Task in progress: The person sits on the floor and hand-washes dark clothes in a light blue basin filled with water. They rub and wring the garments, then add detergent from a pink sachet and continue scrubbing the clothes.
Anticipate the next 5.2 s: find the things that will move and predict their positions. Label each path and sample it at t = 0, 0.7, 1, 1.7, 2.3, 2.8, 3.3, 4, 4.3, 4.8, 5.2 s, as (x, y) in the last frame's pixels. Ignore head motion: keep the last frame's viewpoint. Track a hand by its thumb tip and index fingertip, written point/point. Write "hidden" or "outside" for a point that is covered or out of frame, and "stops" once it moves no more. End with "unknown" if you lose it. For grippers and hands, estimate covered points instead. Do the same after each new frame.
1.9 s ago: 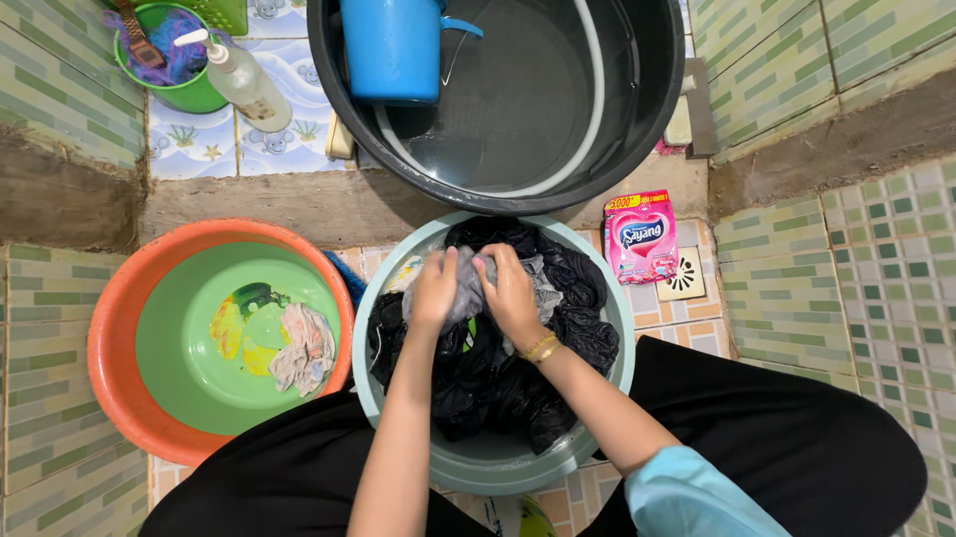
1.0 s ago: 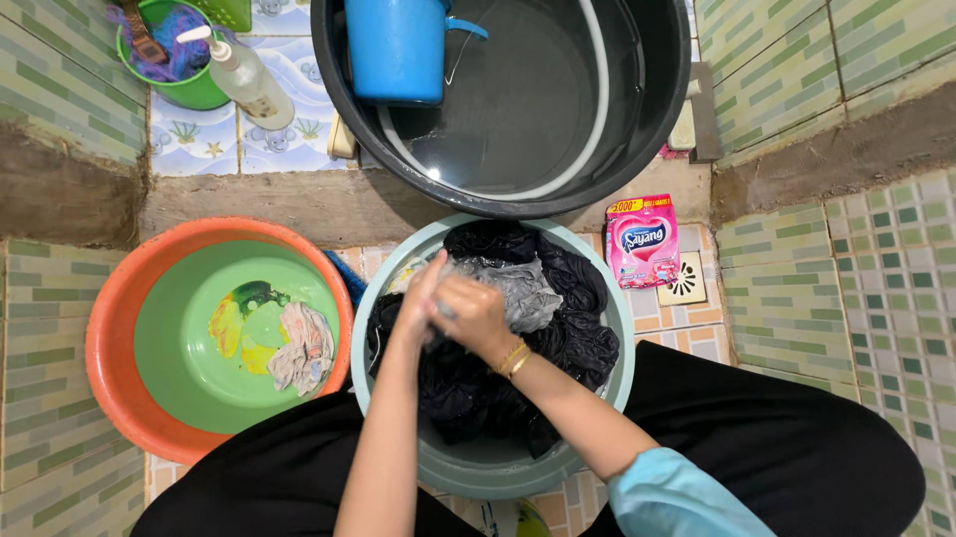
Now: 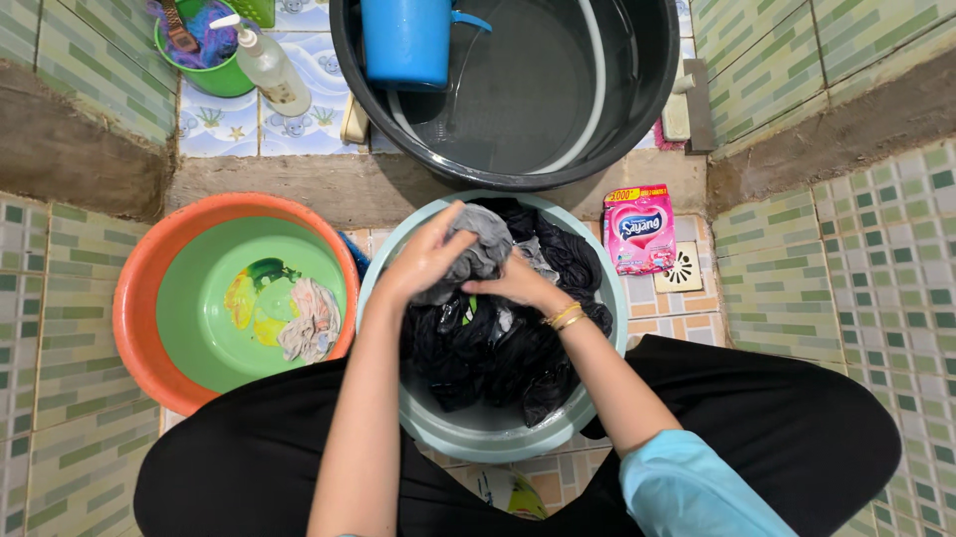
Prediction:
light gray garment: (478, 249) (472, 275) (461, 264) (467, 257) (460, 269) (456, 286) (464, 264) (448, 282) (449, 266) (453, 271) (445, 282)
left hand: (475, 231)/(467, 200) (454, 304)/(456, 259) (419, 255)/(403, 240) (440, 251)/(416, 234) (437, 262)/(437, 236) (444, 243)/(462, 247) (444, 270)/(431, 236) (437, 239)/(456, 245) (453, 254)/(426, 232) (443, 256)/(431, 235) (439, 240)/(454, 241)
right hand: (467, 293)/(471, 245) (490, 264)/(497, 263) (500, 289)/(512, 261) (503, 246)/(511, 227) (482, 259)/(481, 248) (452, 227)/(460, 234) (459, 270)/(455, 263) (445, 233)/(453, 241) (462, 260)/(467, 237) (450, 257)/(458, 242) (439, 250)/(446, 255)

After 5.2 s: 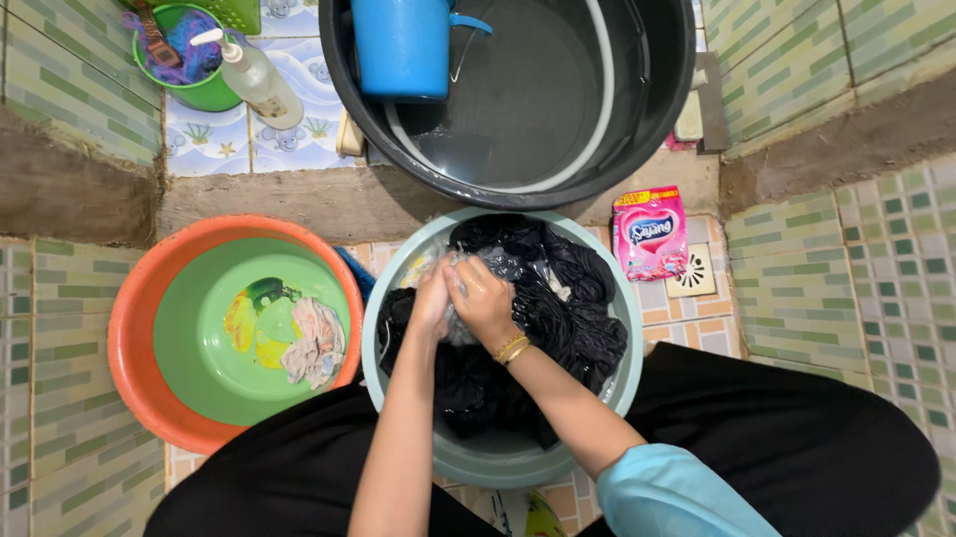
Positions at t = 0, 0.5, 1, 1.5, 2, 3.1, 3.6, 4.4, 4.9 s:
light gray garment: (456, 301) (480, 280) (485, 292) (491, 289) (483, 296) (477, 302) (473, 295) (472, 291) (466, 277)
left hand: (447, 256)/(462, 255) (477, 291)/(473, 254) (486, 295)/(481, 282) (499, 275)/(494, 276) (485, 280)/(484, 272) (488, 297)/(455, 260) (465, 277)/(445, 264) (464, 252)/(458, 256) (464, 275)/(440, 260)
right hand: (449, 272)/(456, 275) (480, 273)/(491, 247) (515, 298)/(511, 278) (508, 276)/(512, 247) (491, 289)/(493, 260) (487, 295)/(485, 271) (480, 281)/(490, 270) (484, 260)/(493, 256) (473, 272)/(478, 262)

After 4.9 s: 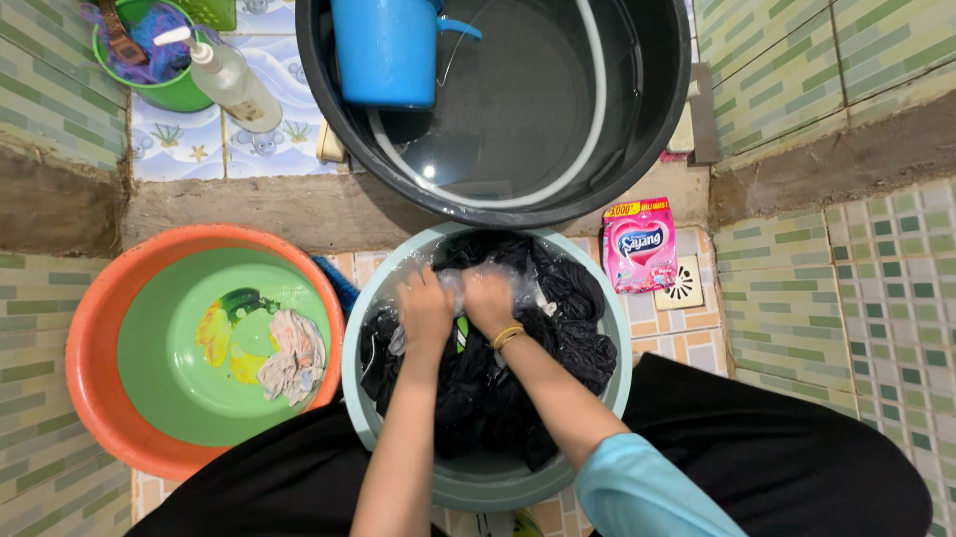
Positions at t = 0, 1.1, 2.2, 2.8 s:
light gray garment: (456, 289) (469, 302) (480, 306) (480, 281)
left hand: (453, 288)/(429, 273) (451, 329)/(445, 281) (459, 317)/(448, 287) (442, 285)/(428, 253)
right hand: (463, 284)/(468, 274) (490, 322)/(503, 290) (510, 322)/(517, 294) (546, 278)/(570, 273)

